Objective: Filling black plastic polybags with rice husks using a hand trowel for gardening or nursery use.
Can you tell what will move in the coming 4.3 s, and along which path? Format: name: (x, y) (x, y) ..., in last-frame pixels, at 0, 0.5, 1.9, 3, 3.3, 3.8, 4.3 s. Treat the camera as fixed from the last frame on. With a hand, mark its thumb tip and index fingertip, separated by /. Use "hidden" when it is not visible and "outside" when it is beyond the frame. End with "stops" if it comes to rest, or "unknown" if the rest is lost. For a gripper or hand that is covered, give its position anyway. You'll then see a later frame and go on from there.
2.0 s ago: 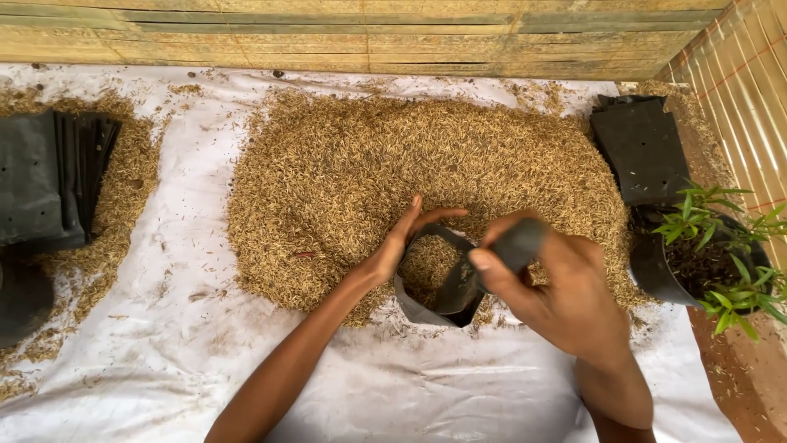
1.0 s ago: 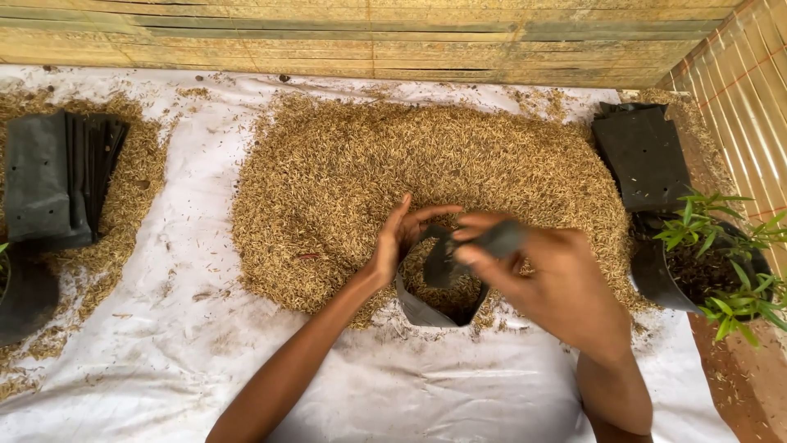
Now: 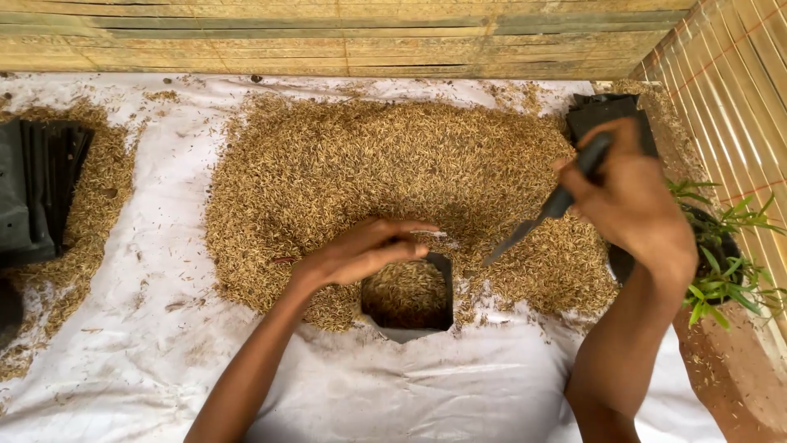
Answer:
black hand trowel: (551, 207) (522, 203) (442, 170) (464, 224) (498, 214) (542, 187) (485, 182)
left hand: (424, 248)/(441, 229) (405, 259)/(407, 256) (380, 246)/(391, 241) (377, 239)/(378, 249) (381, 240)/(376, 253) (348, 223)/(343, 228) (349, 232)/(349, 236)
right hand: (569, 175)/(589, 152) (529, 172)/(538, 158) (480, 155)/(489, 142) (462, 242)/(458, 220) (498, 227)/(498, 208) (557, 169)/(558, 165) (495, 165)/(490, 156)

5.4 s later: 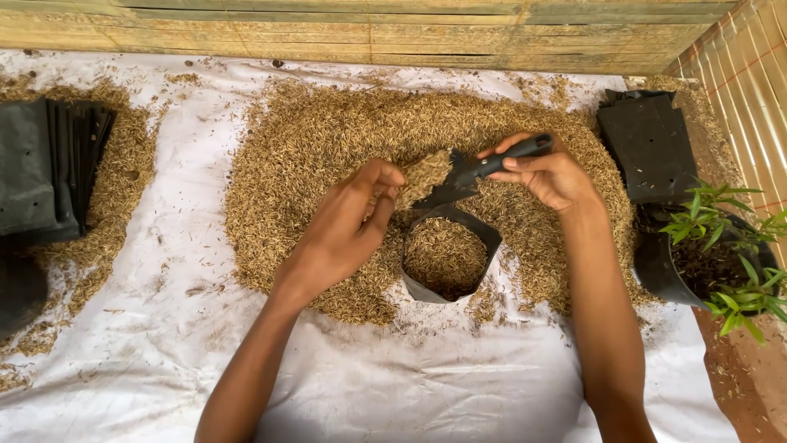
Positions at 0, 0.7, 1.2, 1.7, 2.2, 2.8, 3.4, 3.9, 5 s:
black hand trowel: (475, 170) (529, 201) (503, 213) (545, 210) (517, 257) (515, 253) (531, 224) (491, 241) (499, 235)
left hand: (382, 202)/(402, 184) (417, 254)/(385, 275) (406, 251)/(390, 268) (411, 240)/(405, 233) (429, 241)/(415, 264) (427, 231)/(429, 222) (409, 189)/(460, 202) (412, 196)/(468, 201) (409, 199)/(463, 204)
right hand: (507, 159)/(501, 145) (571, 195)/(560, 178) (541, 220)/(526, 193) (575, 216)/(570, 186) (549, 261)/(549, 232) (538, 242)/(542, 225) (556, 194)/(573, 187) (491, 234)/(498, 217) (513, 213)/(519, 218)

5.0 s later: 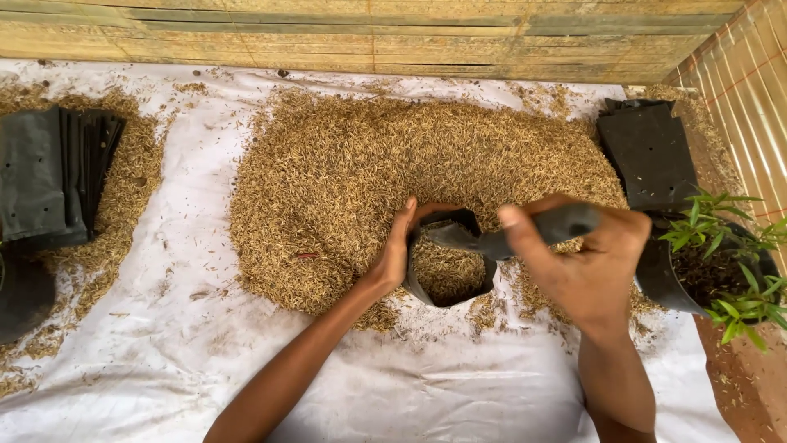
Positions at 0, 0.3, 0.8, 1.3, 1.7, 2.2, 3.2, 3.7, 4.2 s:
black hand trowel: (497, 240) (500, 234) (492, 231) (511, 226) (518, 225) (501, 232) (502, 232) (509, 238) (500, 244)
right hand: (511, 218)/(517, 223) (511, 211)/(517, 219) (492, 218)/(504, 211) (523, 199)/(530, 207) (541, 193)/(545, 198) (513, 207)/(519, 207) (518, 208)/(523, 212) (523, 204)/(530, 223) (504, 216)/(510, 213)

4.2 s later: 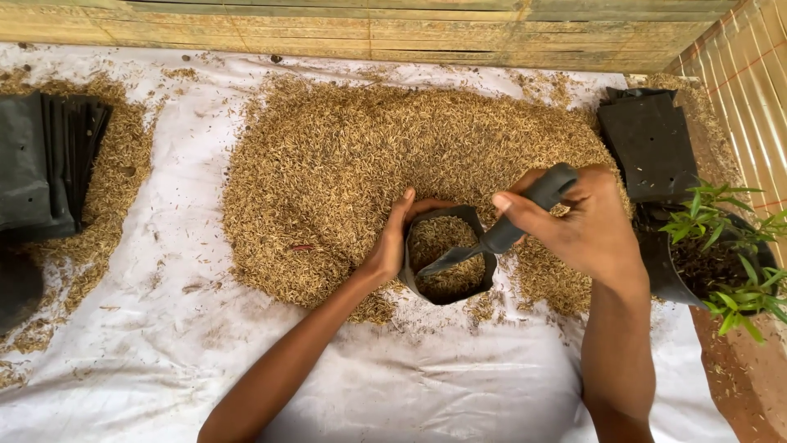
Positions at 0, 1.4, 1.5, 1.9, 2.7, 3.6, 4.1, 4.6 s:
black hand trowel: (498, 236) (517, 214) (514, 214) (570, 189) (524, 192) (464, 178) (510, 168) (525, 198)
left hand: (408, 196)/(455, 208) (407, 196)/(456, 207) (408, 195)/(455, 208) (404, 197)/(453, 208) (364, 186)/(405, 171) (372, 179)/(368, 126) (395, 206)/(409, 127) (441, 226)/(446, 154)
right hand: (502, 207)/(509, 204) (539, 178)/(532, 181) (532, 181)/(533, 184) (630, 157)/(608, 158) (553, 179)/(539, 172) (512, 168)/(496, 151) (561, 140)/(547, 109) (569, 179)/(553, 151)

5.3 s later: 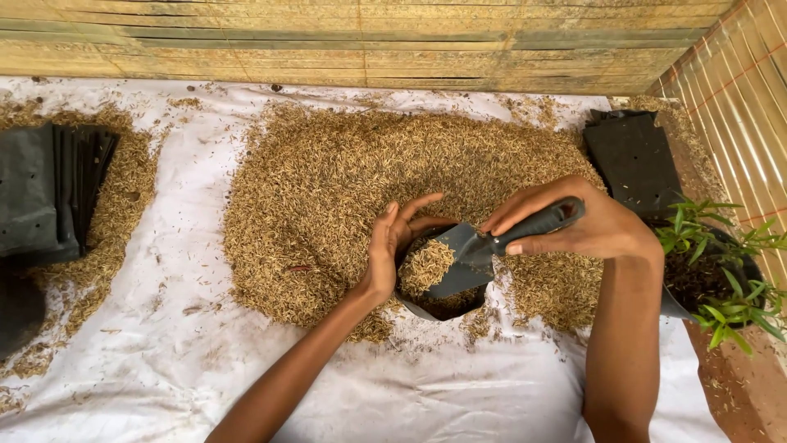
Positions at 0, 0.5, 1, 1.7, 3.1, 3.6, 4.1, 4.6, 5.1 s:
black hand trowel: (492, 244) (515, 231) (511, 249) (456, 214) (453, 232) (447, 240) (471, 232) (481, 232) (499, 227)
left hand: (387, 208)/(442, 193) (396, 215)/(447, 201) (411, 213)/(459, 219) (405, 214)/(444, 222) (416, 211)/(422, 214) (414, 209)/(420, 213) (404, 212)/(443, 221) (411, 206)/(456, 218) (416, 211)/(450, 217)
right hand: (517, 258)/(499, 231) (535, 241)/(526, 216) (529, 193)/(528, 232) (437, 156)/(451, 199) (436, 196)/(456, 235) (430, 199)/(454, 244) (476, 184)/(492, 229) (487, 186)/(504, 234) (511, 172)/(518, 217)

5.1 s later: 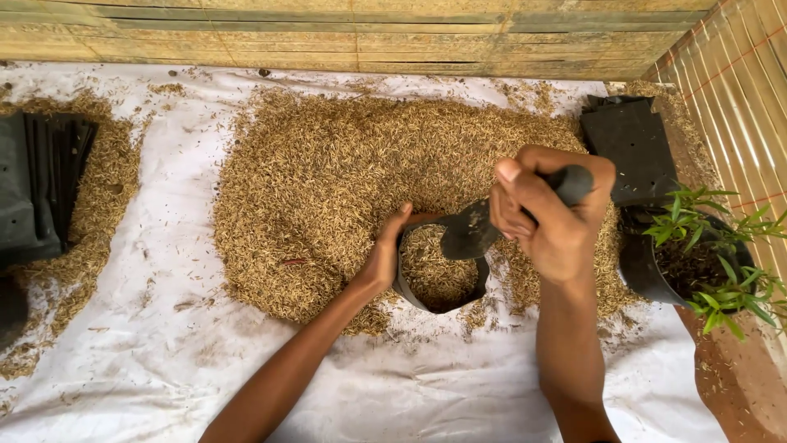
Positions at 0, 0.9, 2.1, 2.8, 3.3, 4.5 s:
black hand trowel: (498, 219) (484, 220) (483, 242) (512, 195) (454, 198) (512, 209)
left hand: (410, 201)/(444, 208) (409, 206)/(448, 210) (396, 208)/(445, 218) (341, 164)/(367, 164) (372, 182)/(368, 181) (444, 237)/(449, 195)
right hand: (510, 162)/(517, 209) (503, 175)/(510, 219) (486, 225)/(492, 234) (531, 176)/(535, 179) (471, 181)/(465, 175) (542, 189)/(529, 179)

